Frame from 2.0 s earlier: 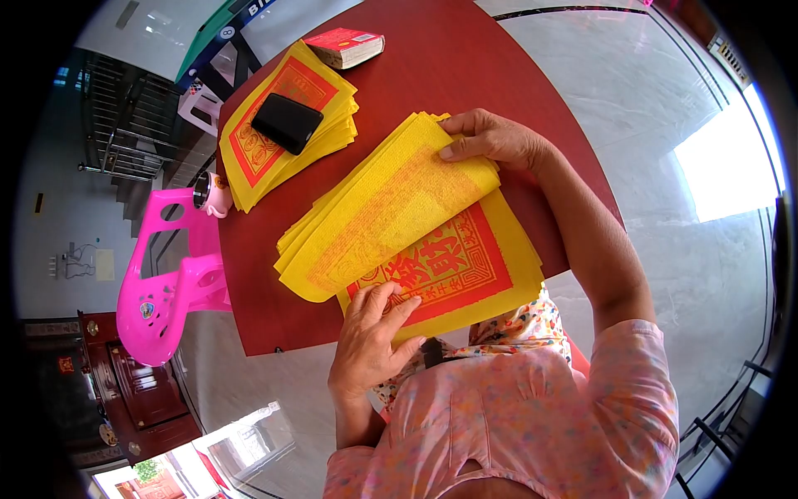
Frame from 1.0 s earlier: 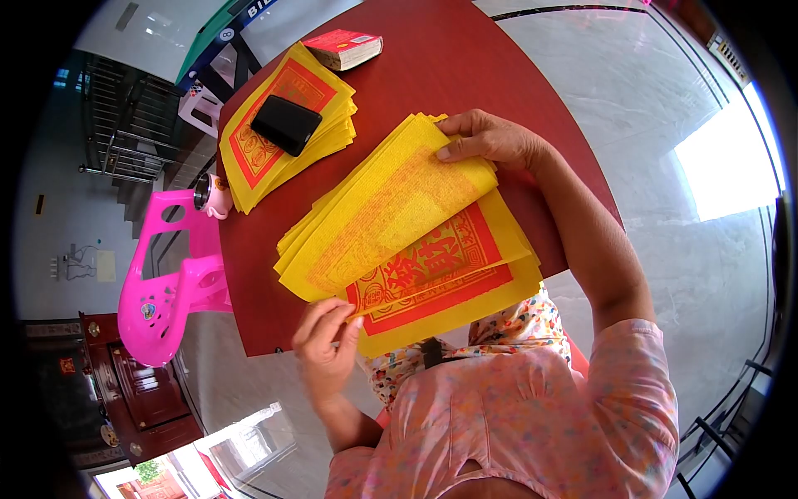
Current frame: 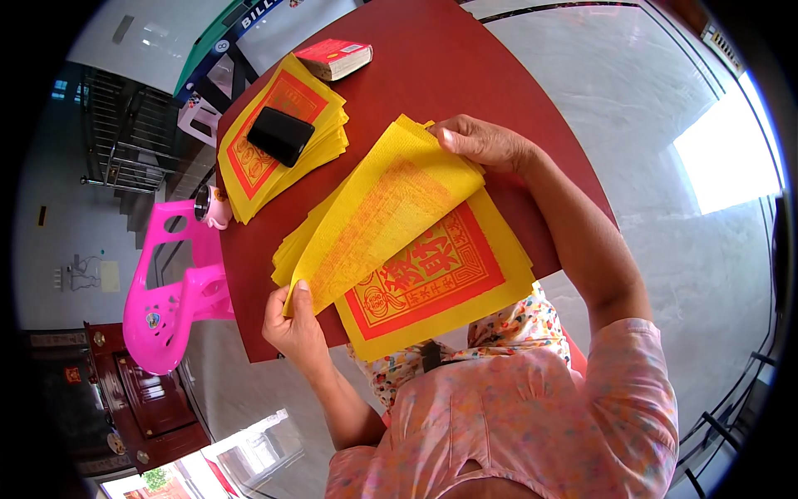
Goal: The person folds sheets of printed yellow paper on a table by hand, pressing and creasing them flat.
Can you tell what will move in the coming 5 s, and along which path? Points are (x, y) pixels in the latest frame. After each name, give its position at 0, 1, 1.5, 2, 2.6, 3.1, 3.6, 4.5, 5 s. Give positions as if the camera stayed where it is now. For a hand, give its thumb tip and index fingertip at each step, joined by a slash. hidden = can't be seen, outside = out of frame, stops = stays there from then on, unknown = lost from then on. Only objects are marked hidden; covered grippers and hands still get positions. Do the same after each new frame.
left hand: (297, 283)/(300, 289) (421, 351)/(413, 307) (418, 350)/(412, 306) (417, 348)/(412, 305) (414, 343)/(412, 305) (416, 345)/(415, 301) (417, 342)/(421, 298) (418, 343)/(416, 302) (419, 339)/(411, 302)
right hand: (430, 143)/(411, 157) (427, 170)/(411, 160) stops

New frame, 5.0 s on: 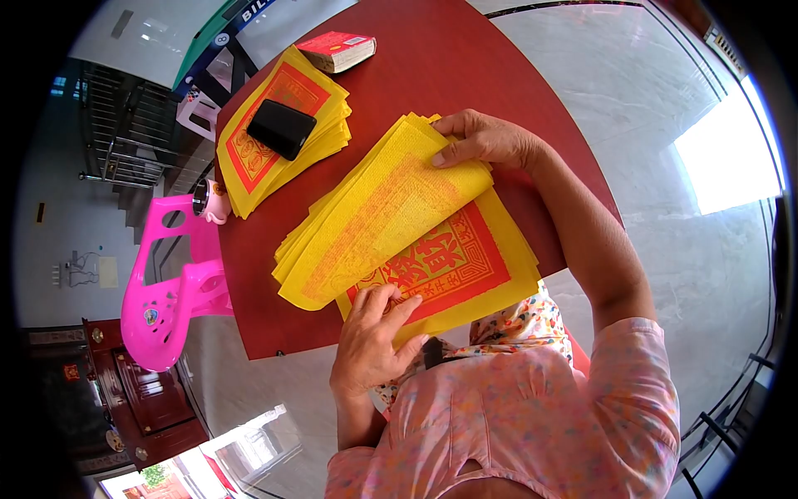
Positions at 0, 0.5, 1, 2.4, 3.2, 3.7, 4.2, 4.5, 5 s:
left hand: (423, 337)/(415, 299) (365, 333)/(353, 309) (316, 297)/(311, 294) (415, 346)/(416, 308) unknown

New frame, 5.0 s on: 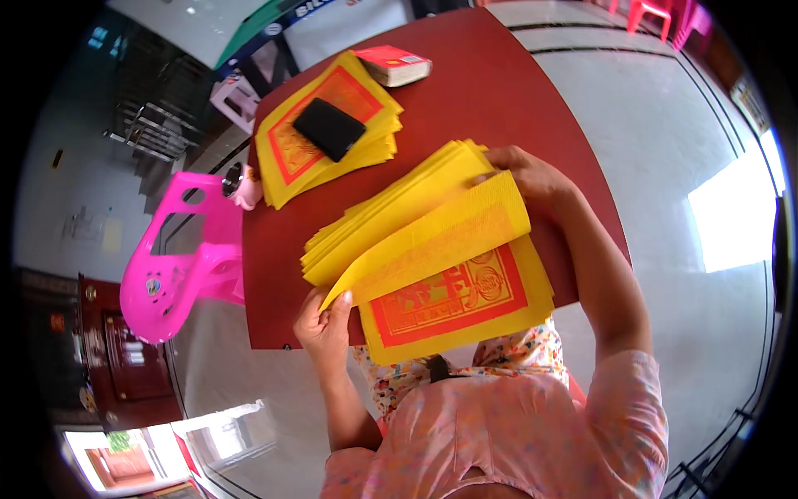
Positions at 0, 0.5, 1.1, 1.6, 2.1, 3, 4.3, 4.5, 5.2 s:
bundle of yellow printed paper sheets: (414, 225) (417, 219) (437, 197) (441, 204) (432, 250) (434, 255) (419, 232) (419, 244) (298, 108)
left hand: (345, 292)/(342, 287) (343, 244)/(327, 239) (323, 297)/(316, 288) (330, 292)/(382, 287) (330, 293)/(360, 280) (374, 311)/(382, 287) (363, 315)/(370, 286) (353, 321)/(361, 289) (265, 162)/(273, 147)
right hand: (477, 182)/(464, 176) (486, 195)/(467, 170) (476, 205)/(462, 126) (491, 201)/(491, 123) (514, 268)/(525, 172) (536, 189)/(516, 148) (378, 140)/(385, 105) (338, 136)/(354, 88) (329, 145)/(342, 95)

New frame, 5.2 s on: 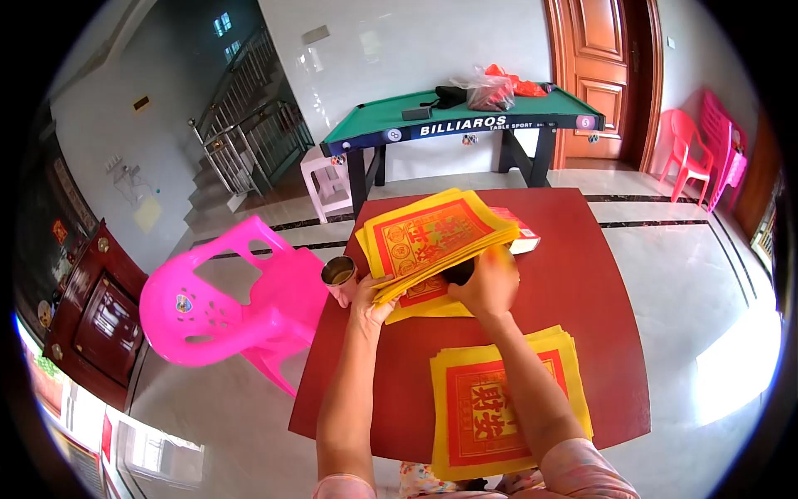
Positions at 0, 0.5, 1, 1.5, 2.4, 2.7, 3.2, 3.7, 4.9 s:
black smartphone: (459, 271) (495, 282) (493, 287) (552, 267) (452, 263) stops
bundle of yellow printed paper sheets: (433, 240) (441, 250) (438, 250) (444, 256) (444, 251) (444, 260) stops
left hand: (385, 273)/(395, 261) (390, 277)/(398, 272) (391, 279)/(394, 276) (397, 281)/(396, 271) (391, 280)/(393, 271) (420, 344)/(430, 353) (497, 362)/(496, 367) (487, 369)/(484, 370) (495, 383)/(494, 380)
right hand: (454, 286)/(478, 248) (495, 294)/(520, 249) (483, 304)/(508, 266) (537, 273)/(562, 235) (552, 331)/(559, 301) (566, 389)/(578, 355) (552, 385)/(561, 361) (526, 369)/(526, 364) (522, 372)/(524, 365)

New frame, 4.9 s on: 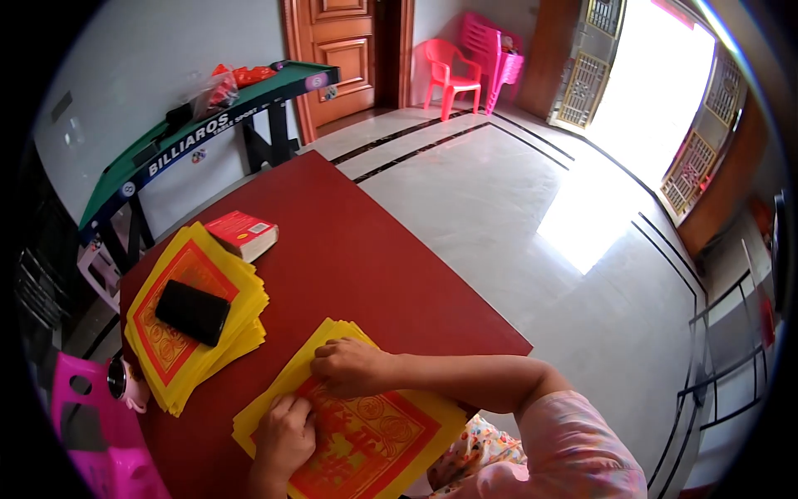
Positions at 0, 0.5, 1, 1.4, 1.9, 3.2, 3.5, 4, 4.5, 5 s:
yellow paper sheet with red print: (355, 433) (355, 433) (355, 433) (355, 433) (355, 433) (355, 433) (355, 433) (339, 404) (344, 396) (312, 371)
left hand: (309, 417)/(304, 415) (313, 416)/(308, 414) (313, 416)/(309, 413) (324, 423)/(322, 422) (406, 466)/(388, 426) (390, 479)/(391, 435) (388, 478)/(390, 436) (364, 475)/(384, 436) (290, 426)/(283, 429) (244, 388)/(238, 382)
right hand: (331, 385)/(329, 377) (329, 384)/(327, 377) (327, 388)/(329, 378) (328, 387)/(325, 377) (335, 359)/(335, 354) (339, 354)/(327, 348) (338, 354)/(326, 347) (339, 352)/(326, 347) (328, 324)/(327, 337) (335, 315)/(332, 329)

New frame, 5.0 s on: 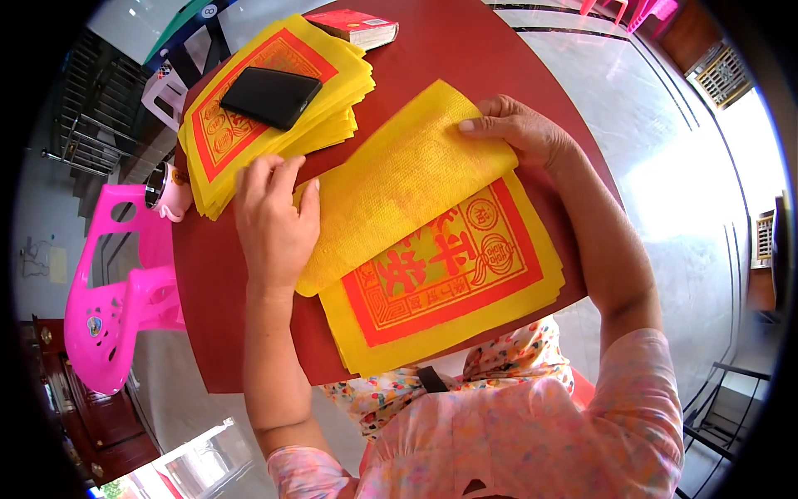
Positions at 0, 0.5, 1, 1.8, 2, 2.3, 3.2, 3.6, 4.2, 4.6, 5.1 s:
yellow paper sheet with red print: (401, 187) (388, 187) stops
left hand: (310, 183)/(304, 173) (440, 338)/(436, 310) (434, 352)/(445, 309) (430, 351)/(445, 310) (429, 351)/(444, 309) (429, 349)/(445, 309) (432, 351)/(447, 310) (434, 344)/(449, 310) (433, 339)/(446, 310) (435, 345)/(448, 306) (434, 347)/(451, 305)

